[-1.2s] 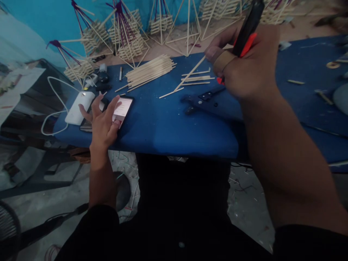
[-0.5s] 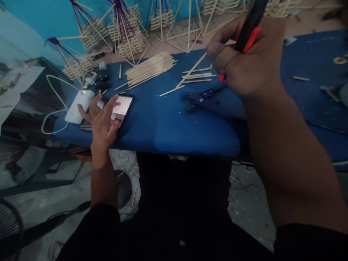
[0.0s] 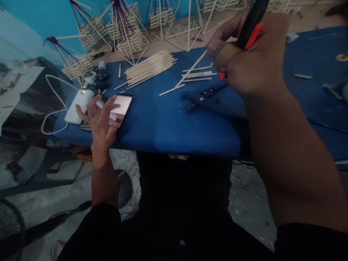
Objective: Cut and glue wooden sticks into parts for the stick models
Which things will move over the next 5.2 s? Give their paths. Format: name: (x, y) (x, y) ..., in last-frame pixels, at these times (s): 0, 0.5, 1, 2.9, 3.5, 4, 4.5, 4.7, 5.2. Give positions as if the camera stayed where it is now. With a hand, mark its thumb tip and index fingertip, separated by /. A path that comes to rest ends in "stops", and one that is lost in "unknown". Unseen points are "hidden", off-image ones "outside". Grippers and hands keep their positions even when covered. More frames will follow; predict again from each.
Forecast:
black and orange utility knife: (249, 30) (249, 30) (253, 29) (249, 27) (251, 25) (246, 26) (244, 20) (241, 22) (224, 53)
single wooden stick: (192, 68) (192, 68) (193, 68) (191, 71) (192, 69) (198, 60) (198, 43) (220, 30) (207, 48)
left hand: (119, 121)/(116, 97) (117, 125)/(116, 102) (116, 120)/(104, 99) (130, 111)/(115, 92) (134, 105)/(121, 89) (204, 59)/(195, 67) (209, 38)/(206, 48) (233, 21)/(223, 37) (210, 38)/(210, 52)

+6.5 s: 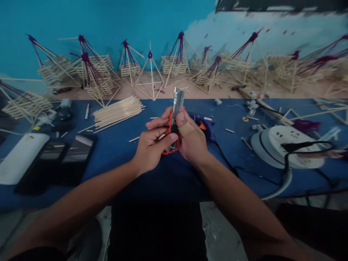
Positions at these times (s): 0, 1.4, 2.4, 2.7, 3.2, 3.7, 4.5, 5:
black and orange utility knife: (175, 123) (183, 130) (186, 129) (182, 127) (190, 113) (205, 98) hidden hidden
single wooden stick: (162, 136) (163, 122) (161, 119) (164, 121) (155, 108) (142, 124) (157, 110) hidden
left hand: (188, 135)/(175, 142) (163, 121)/(166, 129) (165, 117)/(165, 127) (165, 119)/(166, 127) (156, 105)/(159, 120) (141, 138)/(141, 136) (152, 129)/(161, 104) unknown
right hand: (177, 106)/(162, 118) (170, 135)/(184, 138) (174, 132)/(186, 137) (168, 133)/(182, 135) (181, 112)/(192, 122) (202, 98)/(205, 119) unknown

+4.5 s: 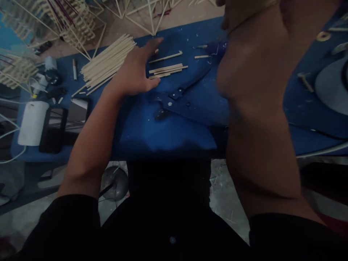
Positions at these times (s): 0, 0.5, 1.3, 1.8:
bunch of short wooden sticks: (167, 70) (163, 70) (157, 69) (139, 31)

